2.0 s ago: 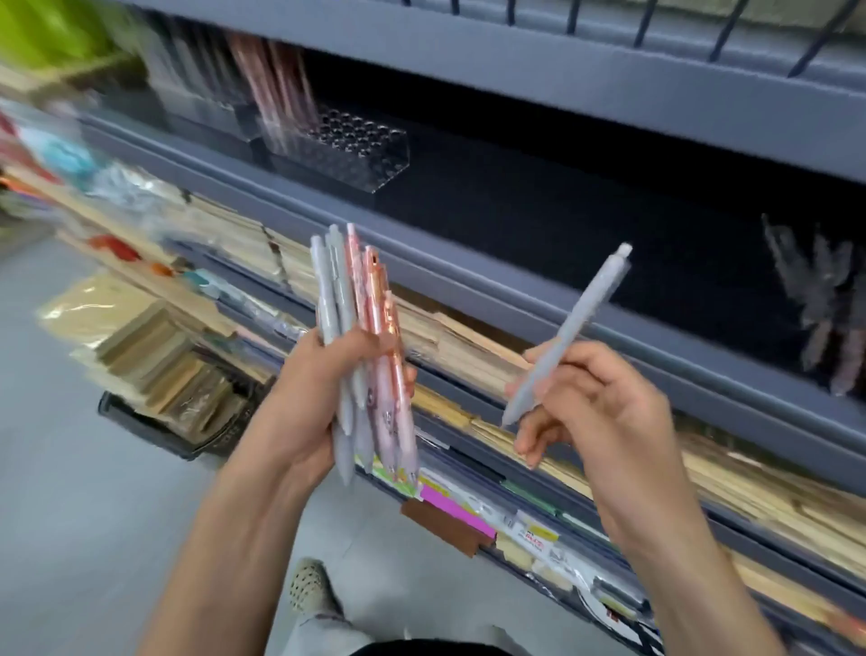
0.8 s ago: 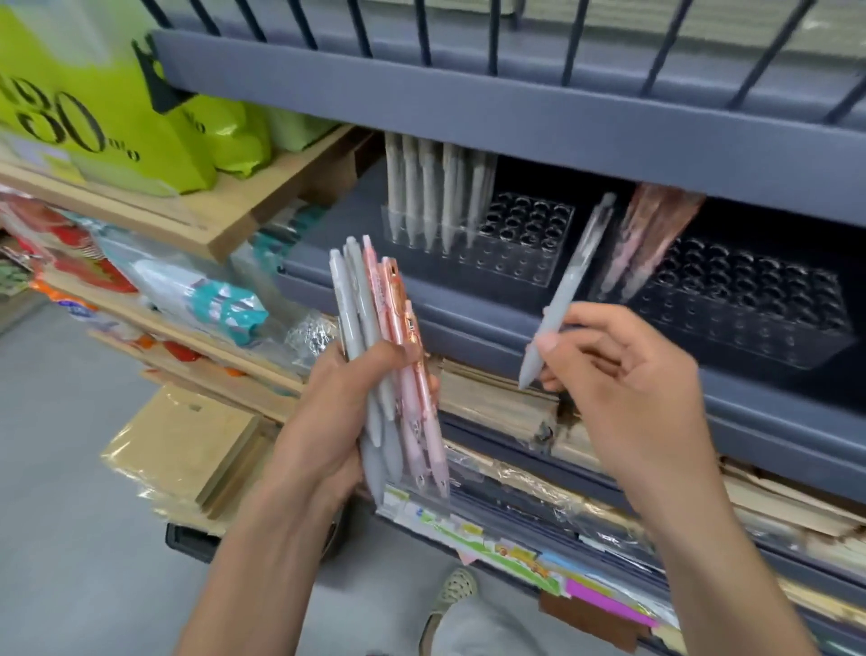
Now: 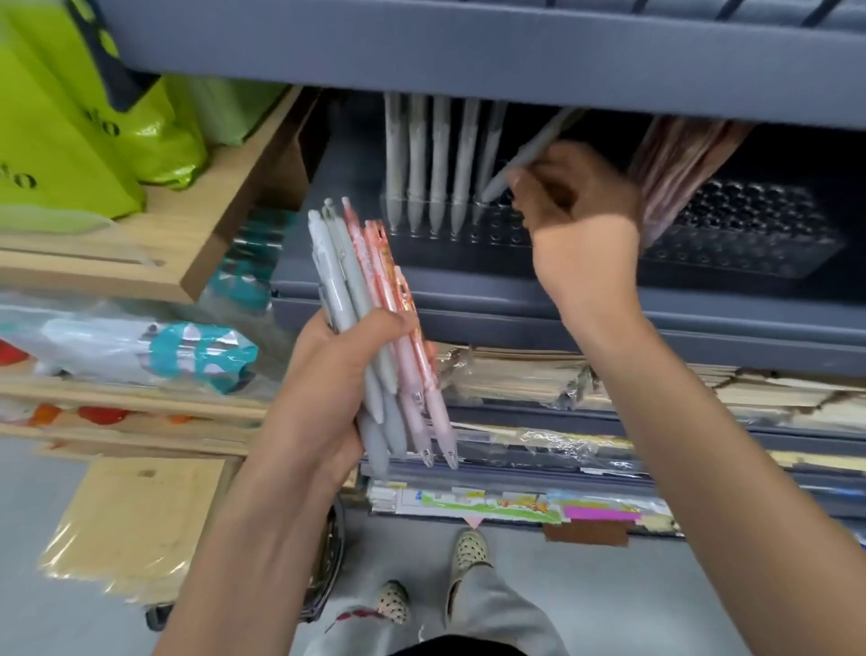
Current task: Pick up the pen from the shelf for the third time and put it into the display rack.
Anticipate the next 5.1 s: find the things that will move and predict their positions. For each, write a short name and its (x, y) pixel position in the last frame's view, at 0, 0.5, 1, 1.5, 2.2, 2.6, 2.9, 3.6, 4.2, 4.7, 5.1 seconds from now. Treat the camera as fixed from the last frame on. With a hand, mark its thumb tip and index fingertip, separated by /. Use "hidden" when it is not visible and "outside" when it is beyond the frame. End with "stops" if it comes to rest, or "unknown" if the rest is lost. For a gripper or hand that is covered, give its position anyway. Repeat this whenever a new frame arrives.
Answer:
bunch of pens: (380, 334) (361, 342) (361, 342) (378, 346) (369, 357) (438, 358) (516, 351) (609, 363) (598, 372) (577, 375) (616, 382)
gray pen: (528, 153) (493, 162) (493, 159) (486, 162) (489, 166) (489, 166) (489, 166) hidden hidden hidden hidden
pink patterned pen: hidden hidden hidden (423, 376) (415, 389) (492, 403) (577, 395) (705, 300) (717, 159) (681, 164) hidden
left hand: (414, 317)/(404, 297) (393, 322)/(389, 316) (393, 322)/(392, 315) (413, 325)/(408, 315) (412, 343)/(406, 330) (492, 355)/(475, 326) (566, 346)/(547, 327) (670, 360)/(639, 327) (670, 359)/(615, 331) (646, 365)/(596, 341) (681, 387)/(635, 351)
right hand: (517, 174)/(518, 167) (493, 170)/(504, 157) (493, 180)/(502, 166) (484, 186)/(489, 183) (493, 168)/(501, 176) (477, 303)/(480, 310) (560, 304)/(561, 303) (711, 290)/(696, 280) (750, 134)/(733, 172) (694, 155)/(697, 126) (798, 153)/(776, 163)

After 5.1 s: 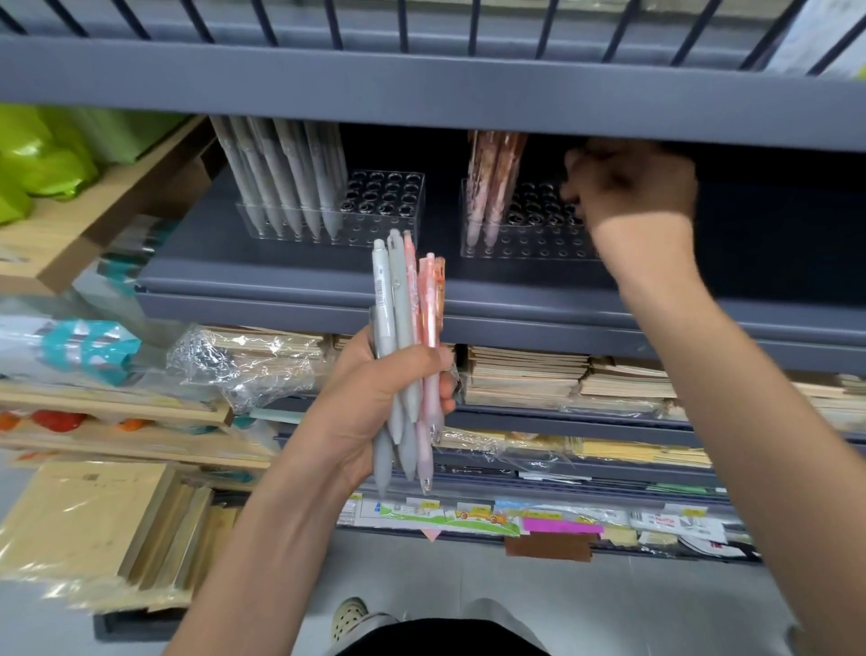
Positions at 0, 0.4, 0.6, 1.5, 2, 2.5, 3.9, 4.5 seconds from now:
bunch of pens: (409, 357) (454, 367) (459, 364) (428, 364) (420, 358) (426, 360) (417, 363) (402, 359)
pink patterned pen: hidden (480, 357) (514, 322) (518, 171) (514, 175) (519, 174) hidden hidden
left hand: (454, 358)/(438, 332) (507, 379)/(488, 346) (500, 360)/(492, 346) (461, 359)/(466, 351) (453, 351)/(460, 345) (459, 352)/(465, 339) (456, 357)/(458, 352) (436, 352)/(429, 333)
right hand: (570, 155)/(557, 165) (479, 296)/(494, 304) (541, 267)/(537, 277) (544, 131)/(553, 123) (535, 121)/(547, 120) (533, 241)/(550, 190) (534, 156)/(534, 171) (529, 173)/(539, 155)

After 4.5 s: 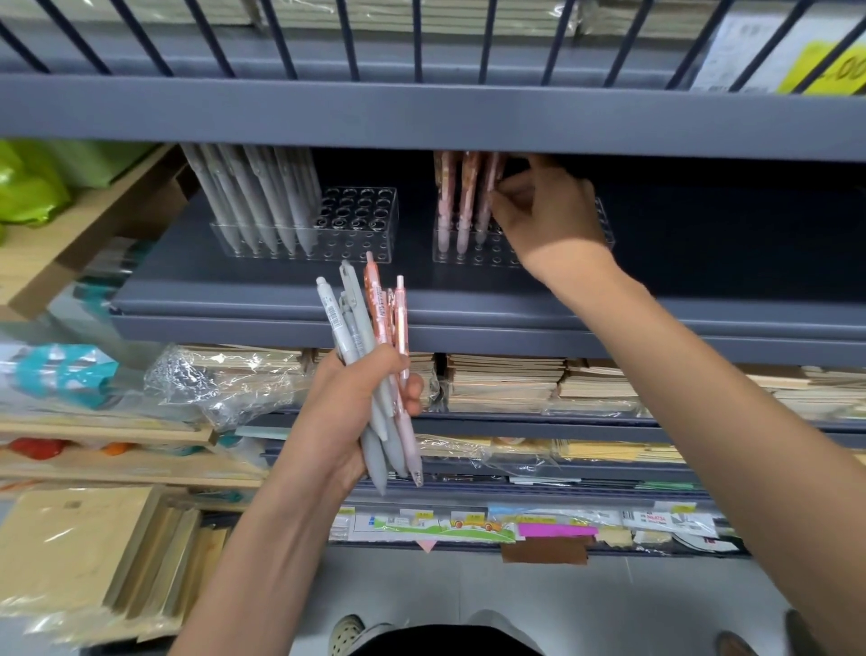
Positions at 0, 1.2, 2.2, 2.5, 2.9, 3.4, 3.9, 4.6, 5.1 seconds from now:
bunch of pens: (377, 371) (383, 371) (361, 369) (347, 375) (367, 368) (395, 368) (400, 376) (381, 386) (385, 382)
pink patterned pen: hidden (504, 256) (489, 203) hidden hidden hidden hidden hidden hidden
pink patterned pen: hidden (396, 333) (374, 325) (367, 333) (422, 311) (579, 174) (507, 182) stops
left hand: (411, 362)/(404, 344) (423, 362)/(412, 344) (400, 349)/(382, 345) (396, 366)/(372, 350) (402, 350)/(391, 346) (428, 348)/(424, 354) (433, 348)/(416, 350) (422, 356)/(411, 359) (430, 363)/(423, 352)
right hand: (494, 185)/(504, 167) (531, 217)/(516, 226) (507, 152)/(514, 190) (390, 253)/(404, 279) (461, 261)/(445, 274) (631, 175)/(628, 162) (536, 143)/(524, 151) (515, 243)/(535, 196) (441, 307)/(438, 311)

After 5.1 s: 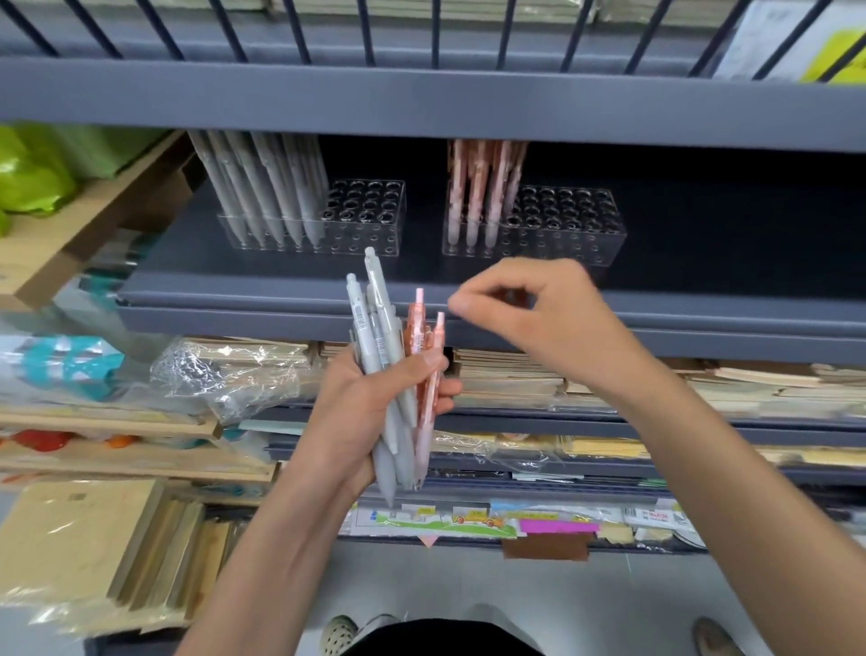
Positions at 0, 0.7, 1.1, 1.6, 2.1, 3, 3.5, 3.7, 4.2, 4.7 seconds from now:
bunch of pens: (394, 376) (393, 370) (392, 372) (386, 376) (395, 375) (435, 366) (425, 372) (415, 377) (382, 373) (345, 369)
pink patterned pen: (429, 399) (603, 180) (549, 171) (517, 180) (516, 184) (523, 183) hidden hidden hidden hidden
pink patterned pen: (415, 358) (416, 352) (416, 356) (414, 358) (432, 360) (485, 360) (581, 172) (541, 180) (516, 192) hidden
gray pen: hidden hidden hidden hidden hidden hidden hidden hidden (409, 357) (364, 358)
left hand: (440, 357)/(432, 346) (419, 342)/(430, 350) (430, 346)/(421, 341) (424, 342)/(411, 334) (437, 347)/(442, 348) (489, 345)/(480, 338) (459, 327)/(459, 344) (437, 340)/(444, 336) (418, 339)/(422, 334) (378, 344)/(390, 333)
right hand: (452, 301)/(448, 305) (693, 168)/(689, 142) (615, 162)/(589, 157) (553, 126)/(535, 145) (550, 138)/(538, 152) (483, 309)/(488, 298) (652, 158)/(656, 138) (592, 159)/(572, 165) (537, 137)/(543, 127) (396, 278)/(398, 284)

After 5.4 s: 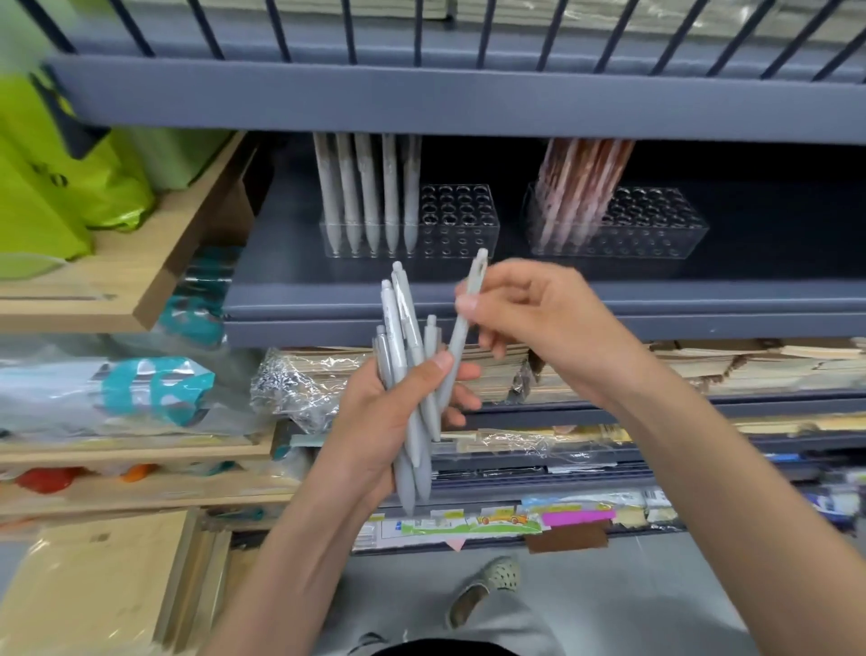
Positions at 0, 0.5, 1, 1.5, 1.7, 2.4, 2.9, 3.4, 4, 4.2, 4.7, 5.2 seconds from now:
bunch of pens: (407, 385) (379, 388) (360, 405) (367, 402) (358, 397) (385, 381) (379, 372) (365, 379) (344, 369) stops
gray pen: (461, 329) (477, 164) (429, 173) (426, 176) (425, 172) (425, 172) (425, 172) hidden hidden hidden hidden hidden
gray pen: hidden hidden (386, 378) (406, 378) (396, 372) (434, 346) (427, 308) (487, 202) (435, 177) (430, 179) (428, 180) (421, 178)
gray pen: hidden hidden hidden hidden hidden hidden hidden (380, 342) (356, 335) (363, 339) (375, 345) (390, 342)
left hand: (448, 354)/(453, 348) (410, 364)/(417, 359) (396, 377)/(396, 381) (400, 367)/(397, 363) (389, 362)/(395, 362) (415, 347)/(420, 353) (406, 335)/(410, 338) (385, 332)/(386, 355) (365, 322)/(374, 346) (373, 330)/(375, 356) (377, 339)/(378, 345) (389, 336)/(392, 335)
right hand: (461, 305)/(458, 302) (501, 172)/(495, 162) (450, 160)/(450, 133) (444, 165)/(440, 128) (460, 147)/(463, 146) (456, 254)/(451, 259) (430, 289)/(427, 296) (516, 167)/(511, 169) (460, 139)/(461, 134) (448, 154)/(447, 135) (434, 158)/(445, 153) (399, 273)/(408, 300)

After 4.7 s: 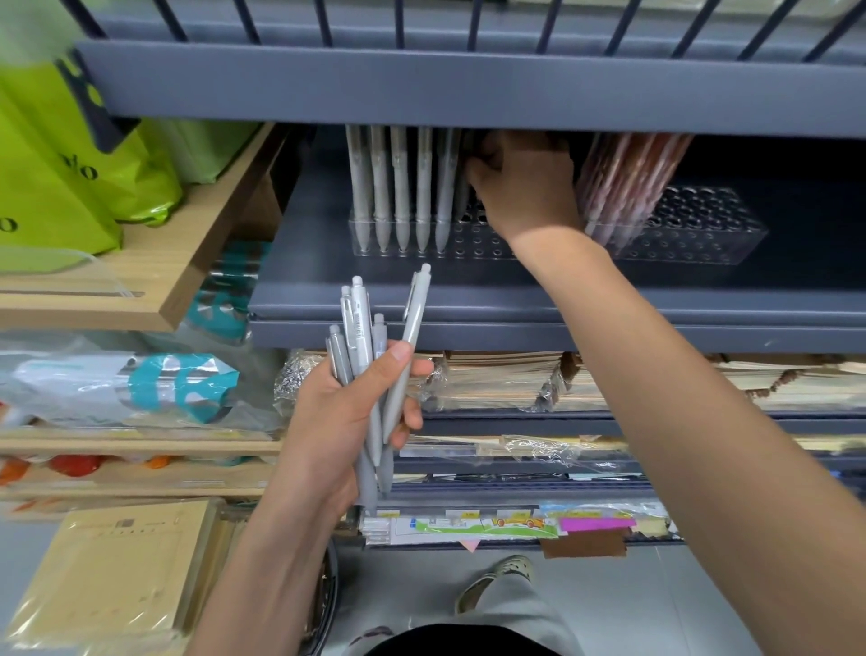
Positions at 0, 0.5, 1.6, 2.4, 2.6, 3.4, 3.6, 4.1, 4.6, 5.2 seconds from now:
bunch of pens: (371, 387) (372, 381) (374, 400) (377, 404) (385, 405) (394, 407) (387, 407) (381, 404) (374, 407) (377, 414)
gray pen: (406, 352) (423, 350) (469, 176) (466, 175) (466, 175) (466, 175) (466, 175) hidden hidden hidden
gray pen: hidden (395, 398) (393, 414) (399, 411) (413, 412) (473, 316) (531, 220) (476, 181) (472, 183) (466, 188)
left hand: (408, 345)/(408, 351) (422, 343)/(424, 342) (402, 346)/(412, 352) (400, 346)/(429, 353) (414, 348)/(448, 347) (410, 353)/(443, 370) (402, 352)/(416, 363) (393, 354)/(417, 365) (389, 359)/(412, 365) (394, 362)/(417, 369)
right hand: (471, 152)/(482, 147) (433, 276)/(442, 305) (496, 115)/(495, 134) (432, 302)/(430, 306) (428, 332)/(423, 330) (492, 268)/(489, 282) (578, 179)/(566, 193) (481, 151)/(491, 162) (465, 170)/(480, 175) (459, 184)/(475, 192)

